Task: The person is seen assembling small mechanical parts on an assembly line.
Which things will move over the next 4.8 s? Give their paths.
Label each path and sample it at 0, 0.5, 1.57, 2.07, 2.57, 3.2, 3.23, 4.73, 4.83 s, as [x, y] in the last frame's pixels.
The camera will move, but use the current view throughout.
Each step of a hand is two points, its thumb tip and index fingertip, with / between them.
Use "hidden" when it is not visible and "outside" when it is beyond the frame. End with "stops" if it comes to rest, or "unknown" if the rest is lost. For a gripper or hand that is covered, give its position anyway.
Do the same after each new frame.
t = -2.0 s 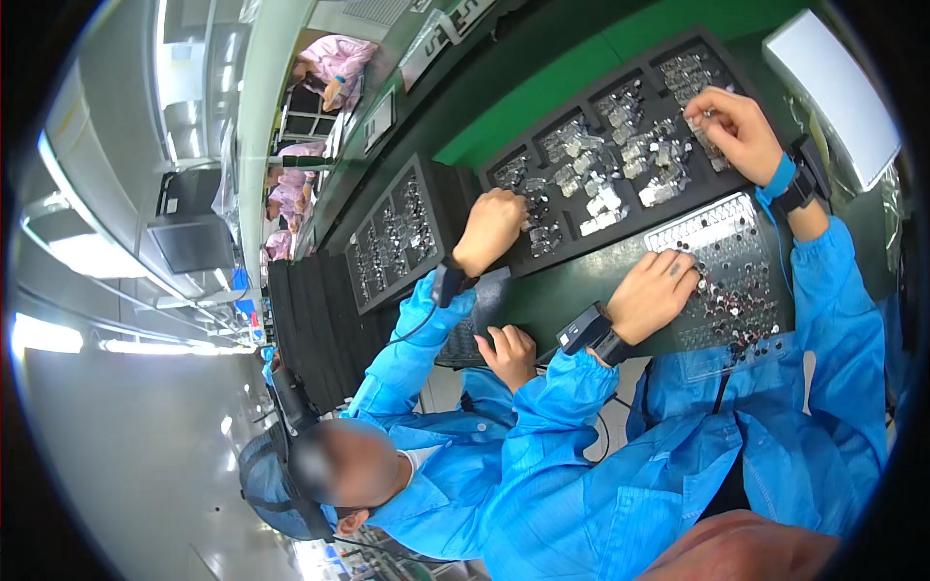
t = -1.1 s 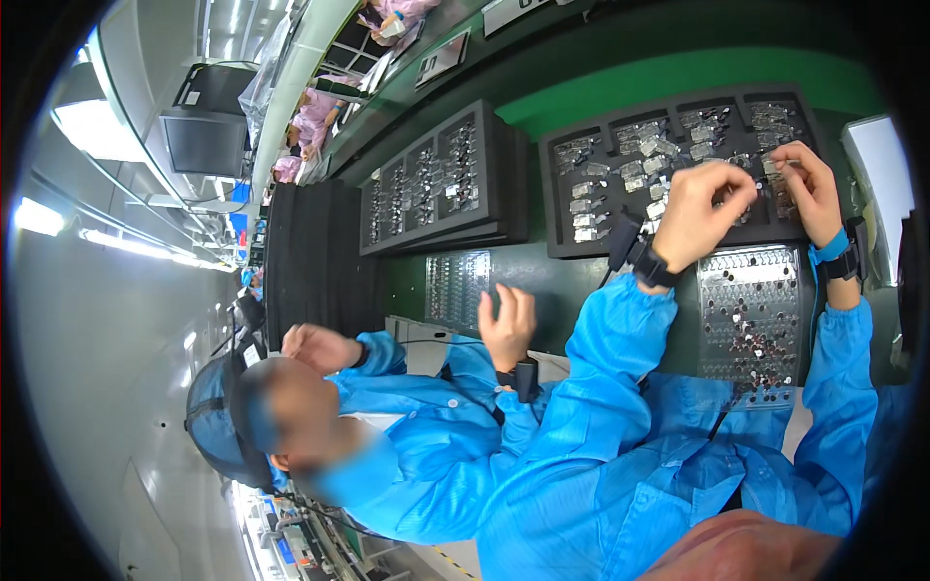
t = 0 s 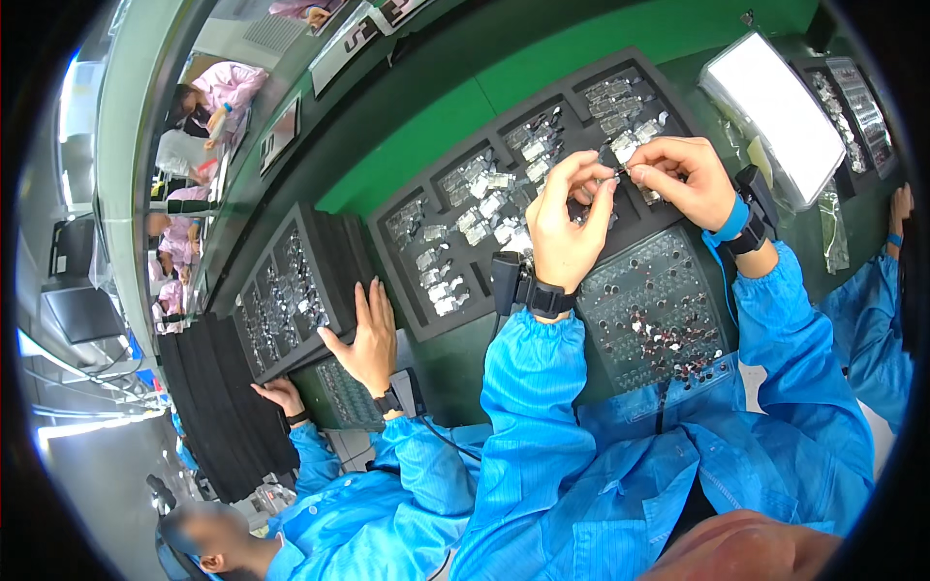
small metal component with flex cable: [610, 168] [611, 171] [618, 189] [619, 195] [432, 230] hidden hidden hidden hidden
small metal component with flex cable: hidden hidden hidden hidden hidden [516, 197] [528, 193] [622, 191] [622, 191]
left hand: [609, 184]/[589, 152] [608, 188]/[591, 154] [619, 196]/[594, 144] [625, 199]/[604, 146] [443, 229]/[440, 217] [492, 213]/[490, 193] [512, 205]/[508, 184] unknown
right hand: [636, 172]/[630, 164] [636, 179]/[630, 166] [637, 193]/[635, 184] [643, 194]/[641, 185] [646, 188]/[647, 181] [643, 187]/[644, 182] [643, 186]/[645, 181] [639, 193]/[641, 183] [639, 193]/[641, 184]

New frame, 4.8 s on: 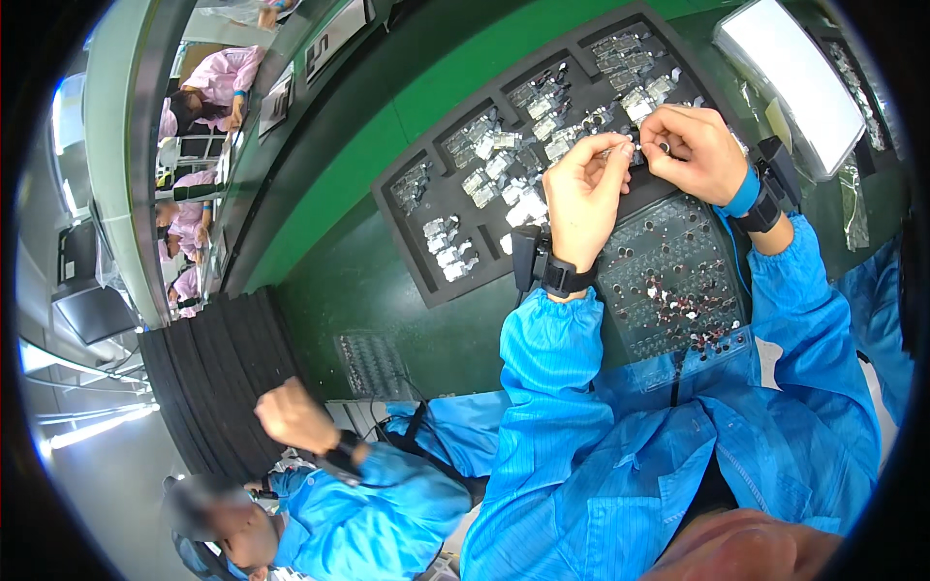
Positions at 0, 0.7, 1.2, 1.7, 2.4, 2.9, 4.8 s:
black foam tray filled with parts: [538, 153] [538, 153] [538, 153] [471, 191] [350, 299] stops
small metal component with flex cable: [635, 150] [639, 153] [639, 147] [376, 229] hidden hidden hidden
left hand: [627, 150]/[622, 139] [632, 153]/[627, 143] [628, 146]/[627, 137] [388, 223]/[373, 219] [436, 227]/[421, 216] [623, 200]/[614, 186] [513, 244]/[495, 224]
right hand: [653, 153]/[655, 142] [654, 154]/[657, 143] [651, 145]/[650, 135] [635, 166]/[622, 144] [655, 178]/[648, 165] [656, 182]/[659, 175] [646, 126]/[644, 120]

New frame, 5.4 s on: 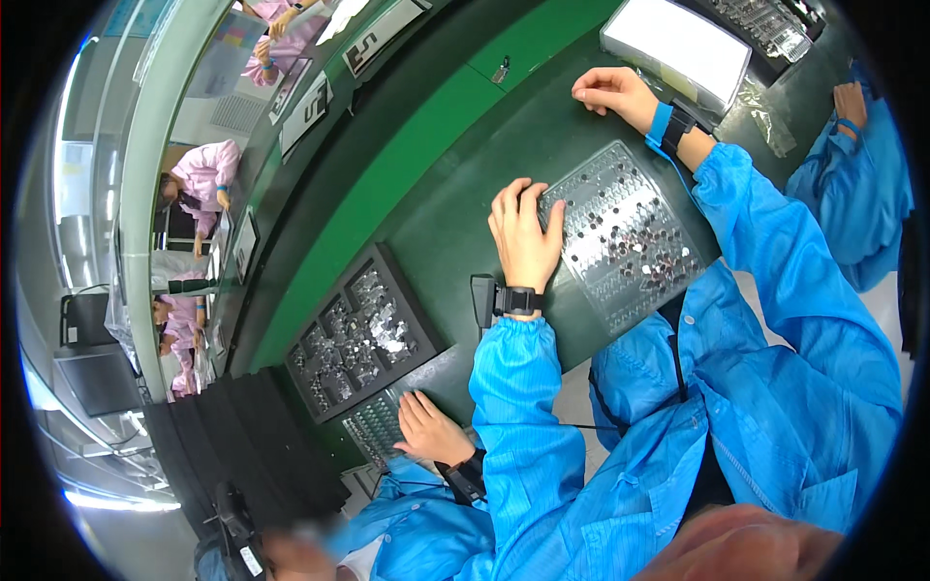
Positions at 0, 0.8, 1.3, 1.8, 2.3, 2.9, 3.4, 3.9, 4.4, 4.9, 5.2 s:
empty black foam tray: hidden hidden hidden outside outside [676, 21] [641, 7] [557, 10] [317, 123] [413, 143] [498, 165]
clear plastic tray of small round parts: [622, 235] [622, 235] [622, 235] [622, 235] [622, 235] [622, 235] [622, 235] [622, 235] [601, 223] [641, 216] [673, 223]
small metal component with flex cable: [501, 70] [501, 70] [501, 70] [501, 70] [448, 93] [434, 105] [327, 80] [295, 104] [251, 254] [345, 294] [377, 283]
left hand: [559, 205]/[543, 187] [554, 202]/[534, 187] [472, 142]/[463, 143] [478, 110]/[467, 103] [478, 111]/[469, 103] [479, 114]/[475, 110] [448, 76]/[450, 70] [450, 97]/[447, 92] [305, 219]/[303, 214] [357, 288]/[353, 283] [384, 290]/[380, 284]
right hand: [578, 95]/[572, 96] [620, 188]/[613, 175] [715, 221]/[714, 212] [746, 220]/[744, 212] [734, 223]/[733, 214] [709, 49]/[689, 51] [664, 62]/[655, 58] [590, 95]/[575, 84] [658, 241]/[653, 187] [680, 244]/[675, 193] [716, 254]/[716, 197]

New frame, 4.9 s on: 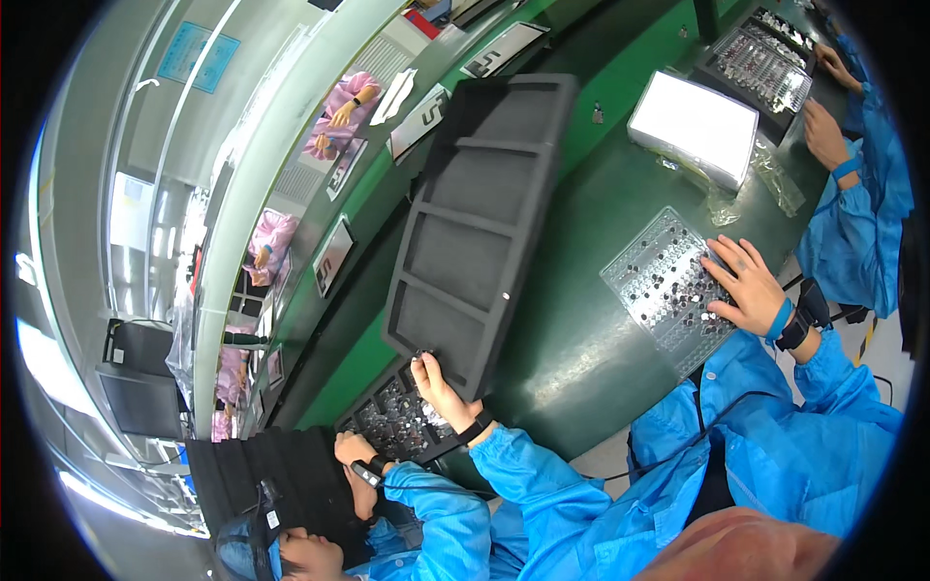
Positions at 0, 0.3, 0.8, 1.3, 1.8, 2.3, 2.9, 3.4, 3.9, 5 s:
empty black foam tray: [477, 225] [551, 247] [553, 279] [547, 286] [549, 280] [564, 289] [581, 301] [590, 313] [603, 313] [603, 313]
clear plastic tray of small round parts: [676, 288] [705, 292] [705, 306] [693, 312] [697, 299] [735, 310] [736, 311] [660, 343] [648, 339] [648, 335]
small metal component with flex cable: [420, 354] [445, 353] [460, 378] [461, 375] [472, 370] [493, 378] [503, 384] [506, 394] [511, 326] [522, 238]
left hand: [419, 353]/[413, 348] [443, 356]/[439, 351] [462, 381]/[461, 378] [465, 379]/[463, 376] [476, 376]/[471, 373] [491, 384]/[488, 381] [501, 391]/[496, 389] [505, 404]/[499, 402] [512, 335]/[504, 331] [521, 244]/[521, 237]
right hand: [713, 309]/[706, 262] [746, 314]/[743, 261] [749, 324]/[743, 274] [737, 270]/[736, 262] [739, 261]/[739, 255] [771, 258]/[772, 261] [762, 243]/[762, 247] [660, 281]/[658, 276] [636, 283]/[635, 274] [574, 177]/[571, 177]

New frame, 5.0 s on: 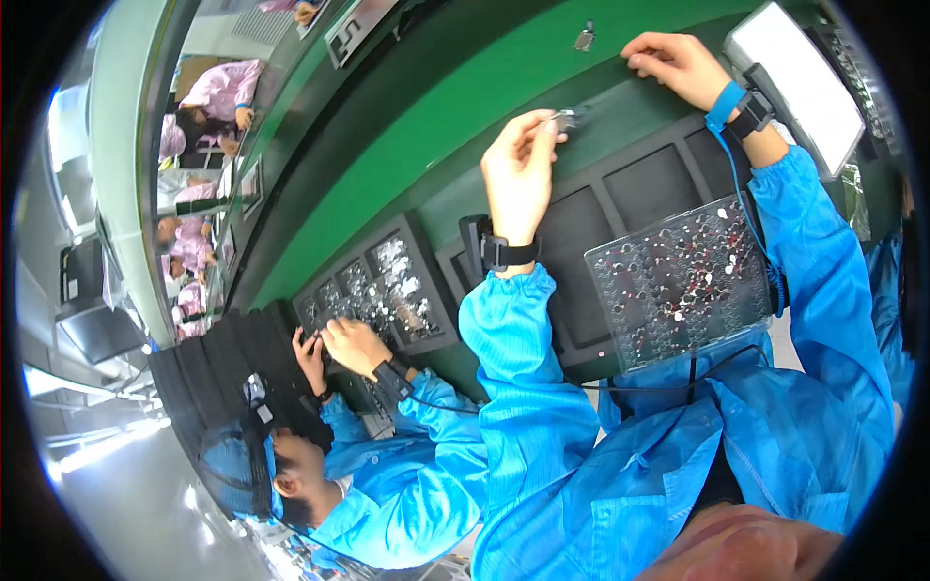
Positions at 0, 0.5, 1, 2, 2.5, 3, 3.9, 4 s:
small metal component with flex cable: [564, 121] [566, 211] [550, 241] [550, 241] [550, 241] [550, 241] hidden hidden
small metal component with flex cable: [584, 38] [584, 38] [584, 38] [552, 69] [553, 62] [508, 100] hidden hidden
left hand: [552, 123]/[551, 111] [559, 194]/[560, 184] [548, 186]/[545, 175] [543, 76]/[548, 69] [538, 78]/[536, 57] [511, 98]/[512, 84] [638, 244]/[641, 232] [636, 243]/[639, 231]
right hand: [635, 57]/[628, 54] [644, 47]/[635, 45] [639, 50]/[630, 50] [695, 249]/[699, 241] [692, 248]/[697, 239] [713, 164]/[700, 155] [634, 64]/[623, 67] [628, 62]/[617, 67]

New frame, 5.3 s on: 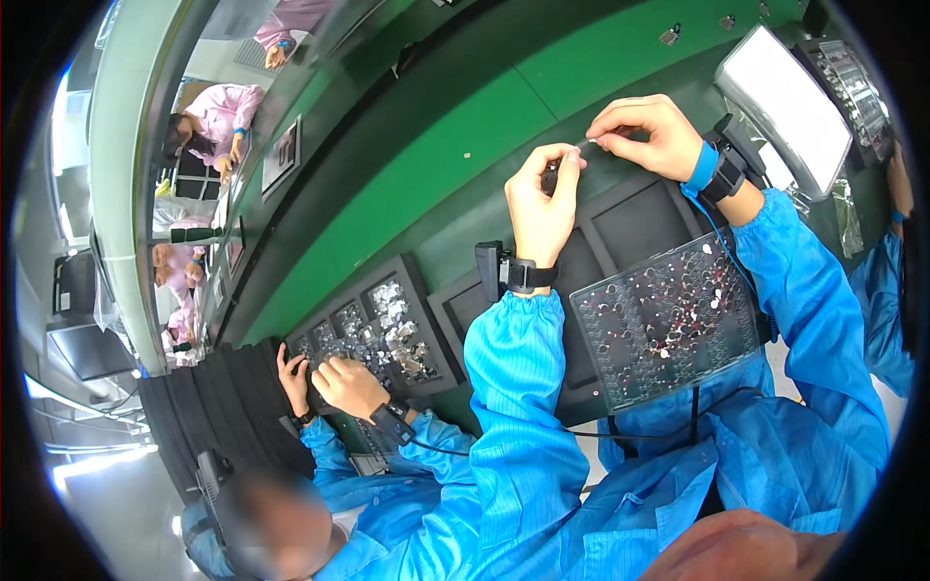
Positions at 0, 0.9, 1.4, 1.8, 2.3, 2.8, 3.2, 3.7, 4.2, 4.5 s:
small metal component with flex cable: [555, 167] [553, 176] [560, 182] [541, 173] [546, 175] [546, 152] [559, 143] [573, 146] [597, 157] [602, 166]
left hand: [573, 154]/[576, 149] [570, 167]/[568, 167] [579, 170]/[574, 168] [550, 173]/[552, 155] [546, 182]/[550, 158] [553, 158]/[526, 129] [568, 157]/[561, 144] [579, 156]/[573, 146] [590, 163]/[591, 150] [592, 165]/[592, 160]
right hand: [604, 141]/[595, 134] [596, 160]/[585, 150] [594, 169]/[593, 163] [598, 165]/[601, 159] [602, 169]/[607, 162] [616, 141]/[619, 134] [618, 144]/[618, 136] [619, 146]/[618, 140] [615, 155]/[614, 145] [615, 157]/[614, 148]

